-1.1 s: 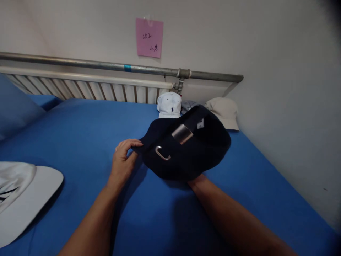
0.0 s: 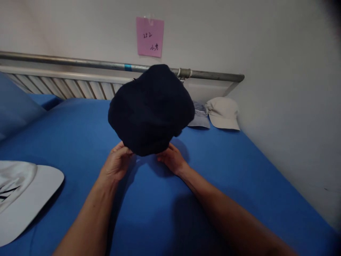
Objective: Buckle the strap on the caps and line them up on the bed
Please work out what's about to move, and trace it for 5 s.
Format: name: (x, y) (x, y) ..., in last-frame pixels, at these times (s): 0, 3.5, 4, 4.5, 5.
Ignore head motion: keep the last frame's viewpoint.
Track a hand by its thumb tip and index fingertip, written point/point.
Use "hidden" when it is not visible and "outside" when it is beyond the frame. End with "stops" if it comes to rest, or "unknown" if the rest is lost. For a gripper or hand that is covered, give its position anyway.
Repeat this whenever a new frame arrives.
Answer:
navy baseball cap: (151, 110) (131, 170) (152, 145) (150, 144) (144, 140)
right hand: (160, 147)/(160, 144) (157, 150)/(157, 152) (167, 140)/(161, 139) (167, 140)/(165, 144) (166, 141)/(164, 143)

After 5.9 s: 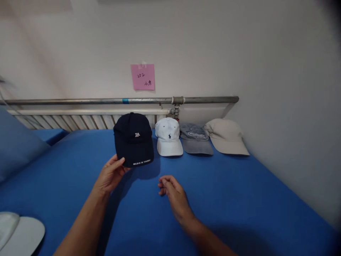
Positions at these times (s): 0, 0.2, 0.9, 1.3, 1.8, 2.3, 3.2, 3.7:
navy baseball cap: (134, 140) (141, 134) (142, 138) stops
white cap with CK logo: (16, 233) (16, 233) (16, 233) (16, 233) outside (158, 213) (153, 207) (155, 203)
left hand: (127, 157)/(127, 152) (133, 149)/(131, 145) (131, 149)/(128, 147) (90, 204)/(88, 200) outside (105, 207)/(104, 201) (142, 209)/(143, 197) (139, 221)/(142, 217)
right hand: (163, 178)/(160, 181) (163, 178)/(159, 181) (159, 178)/(156, 181) (153, 184)/(152, 184) (156, 194)/(155, 192) (181, 179)/(168, 182) (169, 189)/(168, 179) (175, 183)/(174, 178)

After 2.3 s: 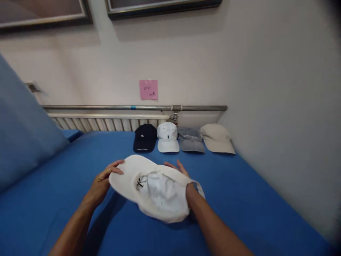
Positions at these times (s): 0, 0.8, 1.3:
white cap with CK logo: (157, 189) (153, 185) (154, 183)
left hand: (122, 176)/(120, 174) (146, 179)/(147, 172) (144, 186)/(145, 185)
right hand: (174, 162)/(165, 166) (166, 172)/(165, 166) (170, 168)/(170, 166)

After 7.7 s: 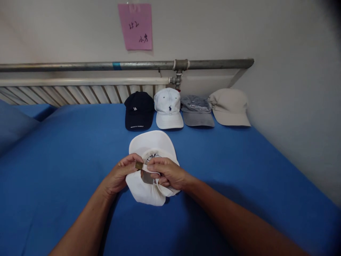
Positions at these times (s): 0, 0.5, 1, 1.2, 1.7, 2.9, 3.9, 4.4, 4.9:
white cap with CK logo: (152, 168) (153, 167) (153, 170) (154, 172) (153, 175) (150, 179) (150, 178) (151, 179) (151, 181)
left hand: (139, 165)/(141, 163) (142, 163)/(143, 163) (140, 172)/(143, 165) (140, 175)/(142, 169) (142, 181)/(141, 176) (137, 184)/(135, 181) (141, 186)/(138, 183) (133, 181)/(133, 181) (142, 194)/(143, 195)
right hand: (146, 166)/(149, 169) (146, 166)/(149, 167) (150, 175)/(149, 165) (154, 180)/(151, 167) (152, 187)/(148, 175) (155, 190)/(144, 183) (141, 200)/(134, 186) (146, 194)/(136, 190) (149, 196)/(137, 190)

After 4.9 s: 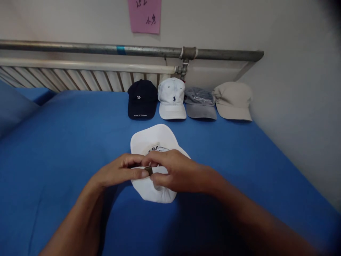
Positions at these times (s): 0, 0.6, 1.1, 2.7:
left hand: (148, 174)/(149, 175) (152, 168)/(147, 175) (145, 169)/(148, 164) (154, 164)/(153, 168)
right hand: (155, 176)/(144, 170) (148, 174)/(153, 172) (161, 160)/(162, 158) (152, 163)/(155, 164)

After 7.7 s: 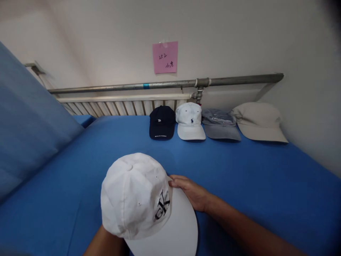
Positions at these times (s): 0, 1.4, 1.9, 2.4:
white cap with CK logo: (147, 206) (152, 192) (154, 185) (158, 174)
right hand: (169, 183)/(168, 184) (173, 172)/(168, 173) (176, 169)/(170, 170) (179, 165)/(173, 165)

